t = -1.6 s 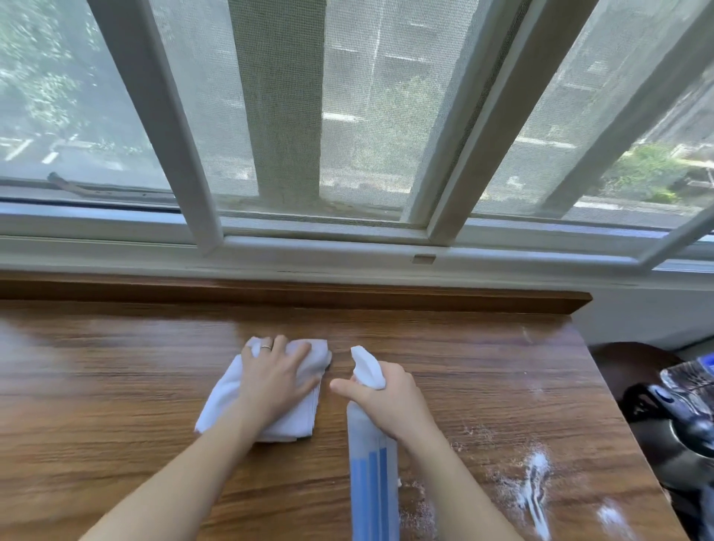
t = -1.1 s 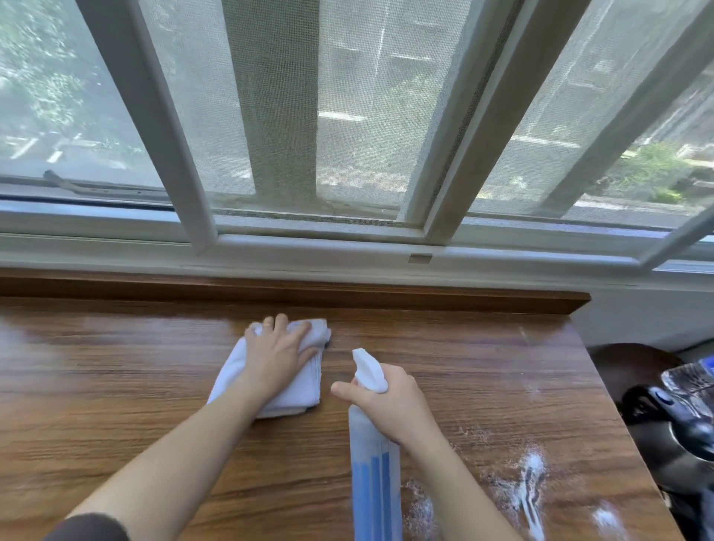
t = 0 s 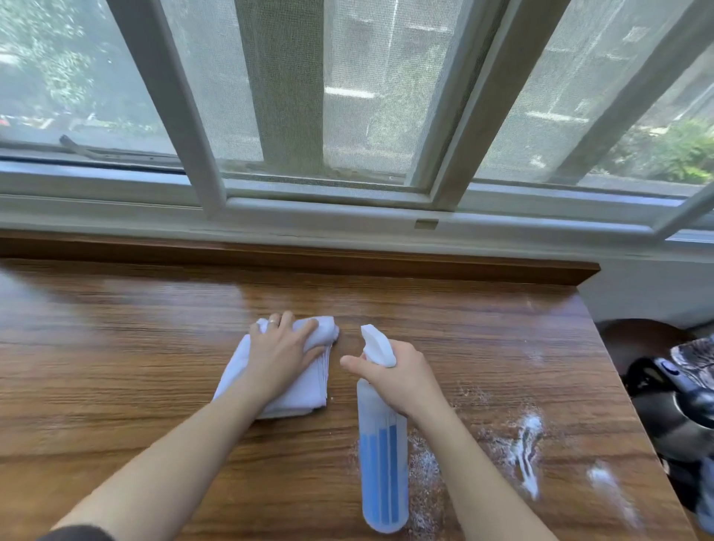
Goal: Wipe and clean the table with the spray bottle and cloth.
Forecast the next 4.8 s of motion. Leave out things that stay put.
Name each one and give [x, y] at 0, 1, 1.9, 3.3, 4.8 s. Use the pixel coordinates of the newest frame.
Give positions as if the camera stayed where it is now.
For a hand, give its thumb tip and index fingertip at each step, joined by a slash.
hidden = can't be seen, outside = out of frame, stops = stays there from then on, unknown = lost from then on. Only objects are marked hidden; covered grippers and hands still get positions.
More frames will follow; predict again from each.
folded white cloth: [281, 369] [256, 483] [260, 476] [259, 510] outside
spray bottle with blue liquid: [382, 429] [360, 497] [382, 537] outside outside
left hand: [319, 348]/[302, 335] [310, 459]/[293, 436] [312, 460]/[296, 431] [307, 484]/[284, 459] [335, 535]/[313, 511]
right hand: [344, 356]/[364, 372] [326, 404]/[351, 423] [335, 441]/[366, 461] [364, 513]/[401, 522] [388, 479]/[416, 486]

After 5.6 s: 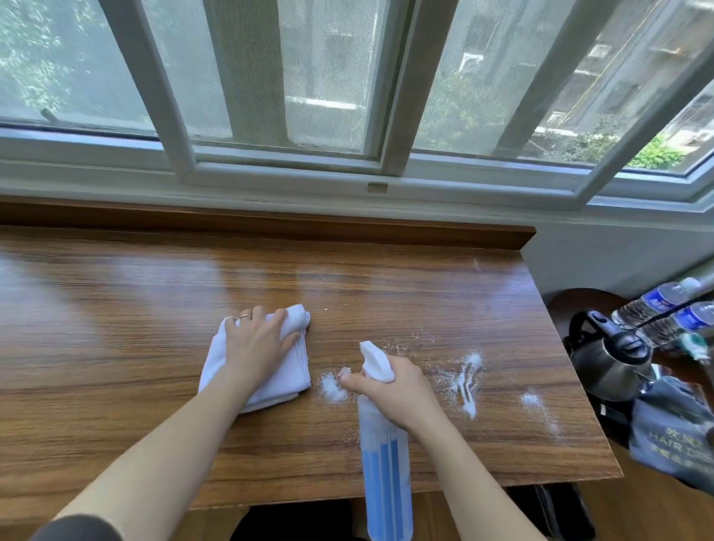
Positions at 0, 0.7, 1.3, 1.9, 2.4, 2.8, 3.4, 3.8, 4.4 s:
folded white cloth: [258, 360] [250, 485] [253, 430] [258, 397] [304, 343] [310, 375] [305, 452] [309, 388] [295, 507]
spray bottle with blue liquid: [384, 445] [396, 493] [389, 510] [387, 517] [417, 457] [419, 435] [411, 457] [412, 479] [396, 515]
left hand: [293, 338]/[272, 329] [302, 447]/[281, 430] [292, 391]/[271, 382] [297, 365]/[279, 356] [333, 324]/[320, 312] [350, 353]/[333, 344] [355, 424]/[334, 411] [347, 363]/[325, 357] [351, 487]/[331, 463]
right hand: [342, 374]/[370, 385] [348, 416]/[383, 426] [344, 434]/[383, 446] [336, 449]/[378, 453] [367, 409]/[410, 411] [373, 385]/[405, 390] [367, 403]/[400, 412] [369, 417]/[399, 430] [359, 439]/[379, 453]

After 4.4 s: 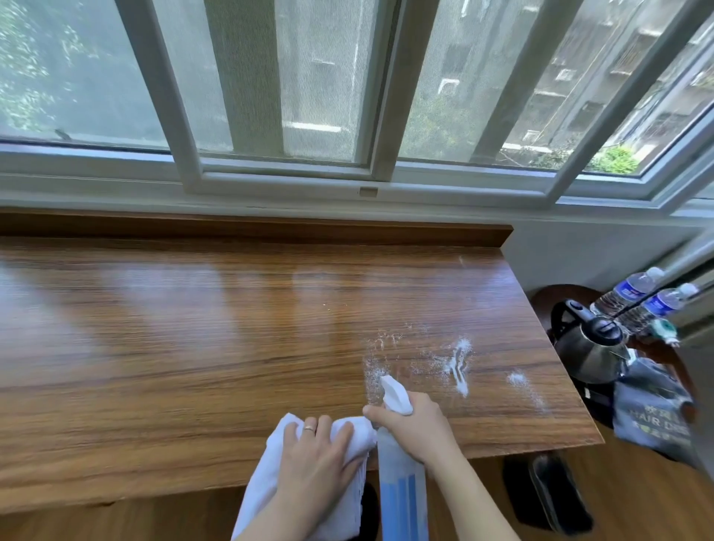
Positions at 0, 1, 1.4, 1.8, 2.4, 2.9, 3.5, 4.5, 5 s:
folded white cloth: [306, 482] [326, 408] [340, 471] [327, 408] [316, 400] [315, 419] [268, 342] [306, 293] [307, 318]
spray bottle with blue liquid: [400, 471] [449, 442] [446, 435] [446, 429] [440, 399] [420, 380] [392, 354] [391, 333] [383, 331]
left hand: [357, 461]/[337, 441] [364, 380]/[341, 373] [382, 448]/[357, 444] [358, 373]/[337, 368] [350, 367]/[328, 363] [345, 382]/[323, 379] [292, 295]/[273, 315] [337, 276]/[321, 264] [338, 296]/[322, 290]
right hand: [364, 405]/[382, 421] [403, 395]/[427, 404] [401, 397]/[434, 404] [401, 390]/[426, 397] [395, 363]/[419, 368] [373, 347]/[401, 349] [354, 322]/[390, 327] [360, 306]/[380, 321] [353, 294]/[373, 307]

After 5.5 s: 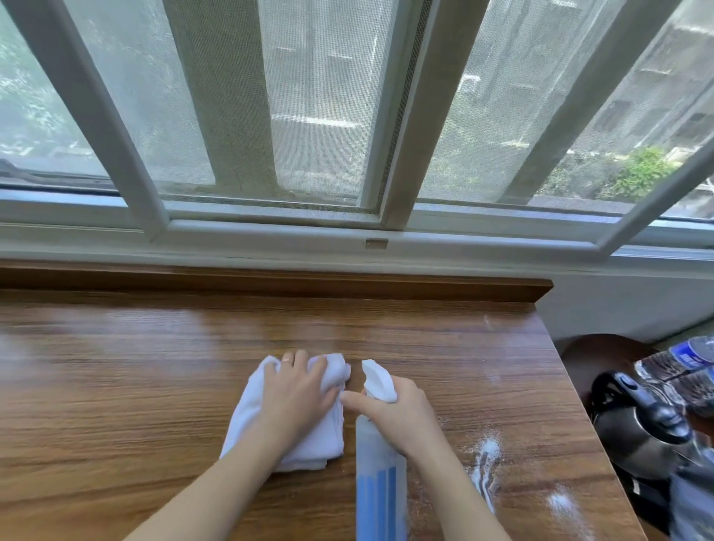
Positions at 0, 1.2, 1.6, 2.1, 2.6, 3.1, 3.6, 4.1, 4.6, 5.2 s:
folded white cloth: [288, 414] [286, 424] [289, 384] [296, 398] outside [303, 412] outside [292, 539] [296, 452] [299, 431]
spray bottle with blue liquid: [380, 461] [377, 474] [378, 476] [391, 487] [412, 522] [423, 523] [435, 528] [438, 494] [432, 486] [433, 490]
left hand: [327, 389]/[310, 374] [329, 396]/[309, 382] [325, 359]/[308, 344] [333, 379]/[314, 363] [351, 518]/[328, 493] [339, 383]/[316, 372] [345, 508]/[319, 490] [341, 481]/[311, 470] [339, 412]/[315, 400] [343, 397]/[321, 384]
right hand: [342, 395]/[369, 412] [339, 392]/[365, 408] [339, 393]/[366, 411] [353, 401]/[380, 420] [364, 432]/[389, 444] [375, 436]/[399, 448] [383, 438]/[412, 451] [389, 409]/[408, 420] [383, 403]/[416, 417] [384, 410]/[422, 422]

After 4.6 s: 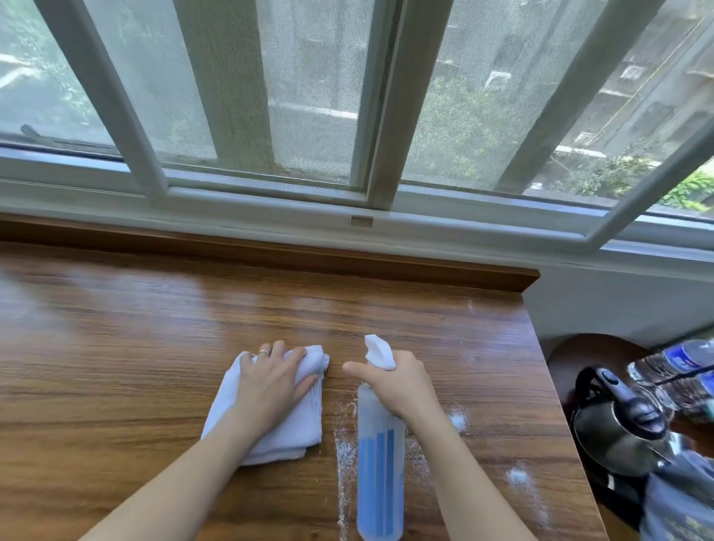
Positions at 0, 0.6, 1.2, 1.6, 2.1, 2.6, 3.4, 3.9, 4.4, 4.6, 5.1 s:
folded white cloth: [269, 407] [274, 390] [312, 317] [319, 318] [319, 362] [326, 315] [323, 372] [323, 368] [315, 419] [317, 382] [301, 381]
spray bottle with blue liquid: [380, 438] [381, 442] [390, 414] [393, 415] [397, 415] [401, 412] [409, 442] [416, 472] [415, 501] [418, 521] outside
left hand: [312, 375]/[292, 363] [318, 363]/[300, 350] [344, 301]/[329, 290] [363, 312]/[348, 290] [362, 342]/[347, 332] [359, 300]/[346, 288] [365, 351]/[346, 342] [362, 352]/[343, 339] [362, 396]/[341, 385] [355, 369]/[339, 356] [346, 355]/[333, 335]
right hand: [344, 362]/[375, 377] [345, 369]/[379, 382] [357, 354]/[383, 371] [361, 350]/[384, 370] [366, 350]/[385, 368] [370, 351]/[396, 373] [373, 382]/[396, 394] [377, 401]/[404, 413] [374, 430]/[399, 440] [371, 457]/[403, 466] [371, 527]/[425, 526]

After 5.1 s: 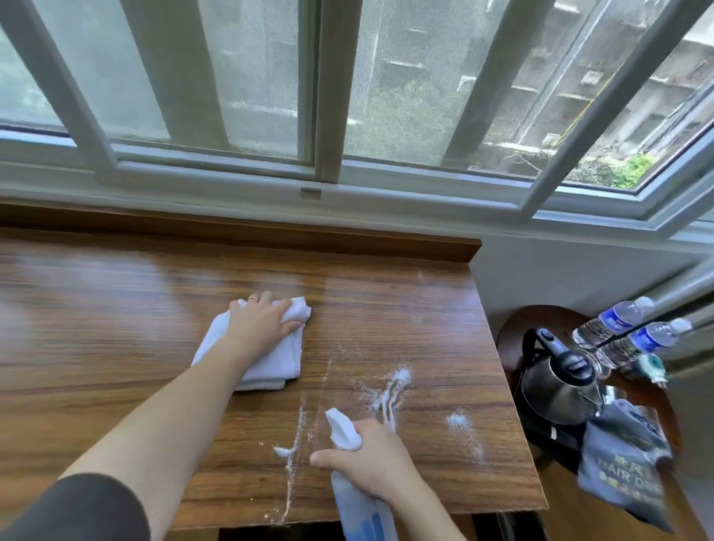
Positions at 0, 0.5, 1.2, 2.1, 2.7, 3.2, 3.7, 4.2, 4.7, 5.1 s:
folded white cloth: [254, 345] [256, 346] [271, 431] [279, 406] [272, 516] [280, 427] [266, 507] [276, 441] [266, 514] [288, 433]
spray bottle with blue liquid: [359, 491] [364, 496] [366, 492] [366, 474] [362, 478] [364, 480] [362, 495] [349, 533] outside outside
left hand: [297, 319]/[286, 303] [298, 321]/[288, 304] [316, 407]/[299, 394] [319, 377]/[297, 373] [305, 510]/[303, 496] [323, 402]/[301, 391] [323, 504]/[303, 464] [327, 423]/[302, 408] [323, 488]/[301, 466] [332, 401]/[305, 390]
right hand: [308, 454]/[357, 450] [310, 460]/[357, 454] [329, 430]/[354, 441] [329, 415]/[355, 427] [324, 414]/[353, 427] [328, 415]/[348, 426] [324, 424]/[351, 434] [319, 447]/[337, 457] [338, 462]/[360, 475] [362, 481]/[393, 486]

